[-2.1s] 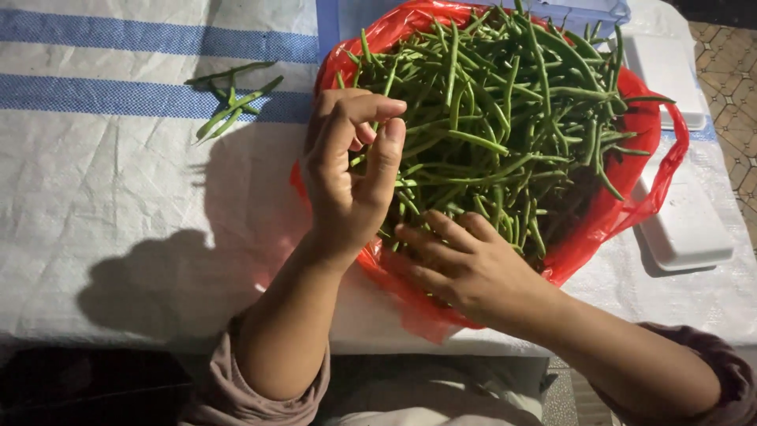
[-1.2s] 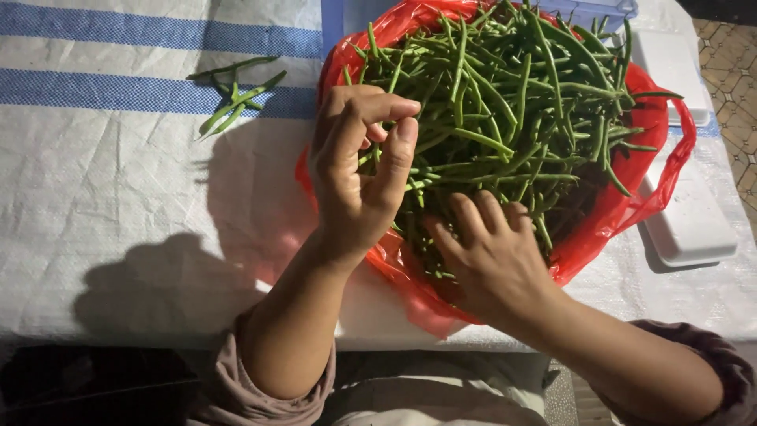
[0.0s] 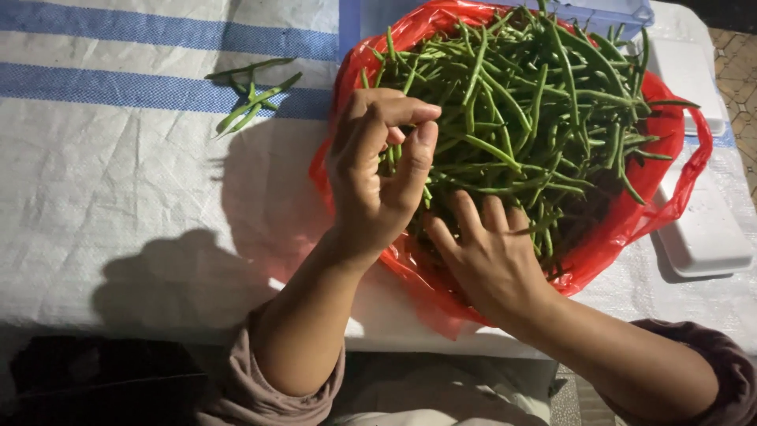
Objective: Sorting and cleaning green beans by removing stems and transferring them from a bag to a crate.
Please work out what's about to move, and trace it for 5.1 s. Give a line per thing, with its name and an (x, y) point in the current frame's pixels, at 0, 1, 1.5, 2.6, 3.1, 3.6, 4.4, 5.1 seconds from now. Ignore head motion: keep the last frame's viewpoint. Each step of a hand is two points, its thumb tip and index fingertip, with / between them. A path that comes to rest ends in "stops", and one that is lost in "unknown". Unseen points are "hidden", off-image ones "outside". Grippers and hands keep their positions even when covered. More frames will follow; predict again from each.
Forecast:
handful of green beans: (494, 195) (498, 179) (527, 76) (562, 91) hidden hidden hidden hidden
left hand: (426, 129)/(435, 123) (423, 119)/(433, 114) (433, 121)/(438, 103) (481, 109)/(487, 100) outside outside/(654, 125) outside/(678, 98) (730, 140)/(656, 102)
right hand: (445, 238)/(438, 219) (520, 197)/(506, 154) (530, 119)/(556, 54) (560, 93)/(564, 69) (753, 62)/(742, 45) (667, 131)/(660, 108) (610, 151)/(605, 156) outside

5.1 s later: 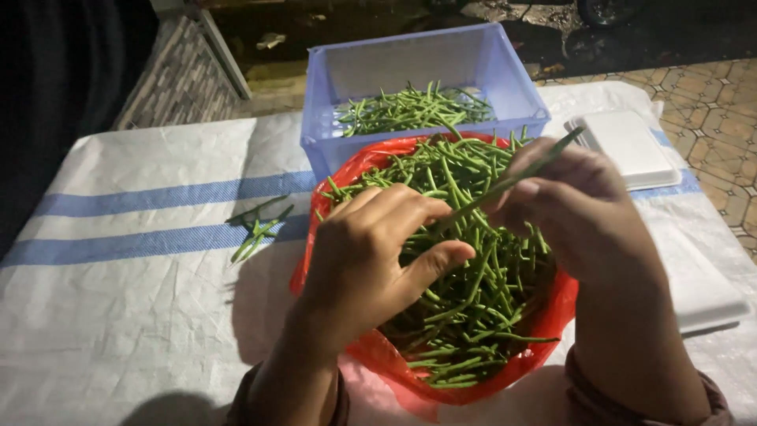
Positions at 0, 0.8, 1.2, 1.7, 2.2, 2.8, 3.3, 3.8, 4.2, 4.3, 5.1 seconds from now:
single green bean: (509, 182) (461, 201) (460, 201) (503, 83) hidden hidden hidden hidden hidden hidden hidden
single green bean: hidden hidden hidden hidden hidden hidden hidden hidden hidden (439, 281) (422, 197)
left hand: (468, 248)/(447, 222) (421, 221)/(408, 211) (403, 212)/(403, 211) (303, 215)/(321, 227) (314, 230)/(324, 235) (438, 223)/(441, 201) (410, 212)/(412, 201) (389, 209)/(388, 191) (394, 217)/(394, 198) (408, 221)/(404, 203) (421, 194)/(423, 188)
right hand: (520, 189)/(513, 188) (531, 188)/(512, 178) (533, 197)/(518, 183) (554, 85)/(546, 80) (556, 105)/(558, 83) (611, 194)/(599, 187) (563, 212)/(552, 207) (460, 292)/(465, 282) (436, 291)/(454, 300) (457, 271)/(454, 274) (455, 241)/(448, 231)

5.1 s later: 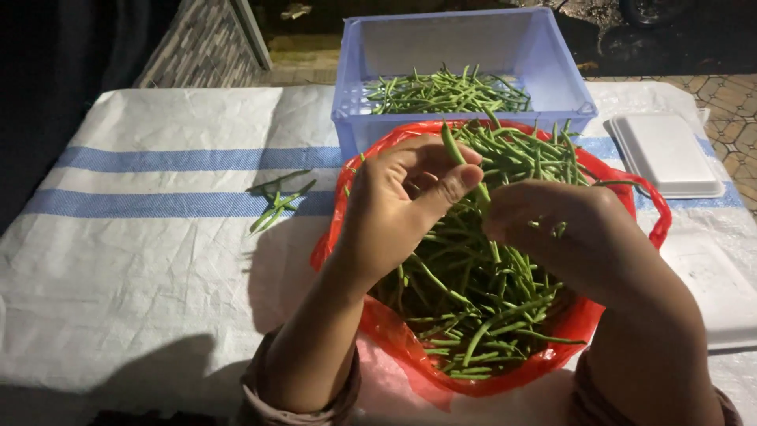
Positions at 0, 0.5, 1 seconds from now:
single green bean: (472, 180) (483, 176) (502, 170)
left hand: (478, 176)/(479, 170) (463, 177)/(463, 161) (448, 172)/(445, 150)
right hand: (498, 229)/(491, 218) (541, 210)/(533, 193) (561, 201)/(556, 179)

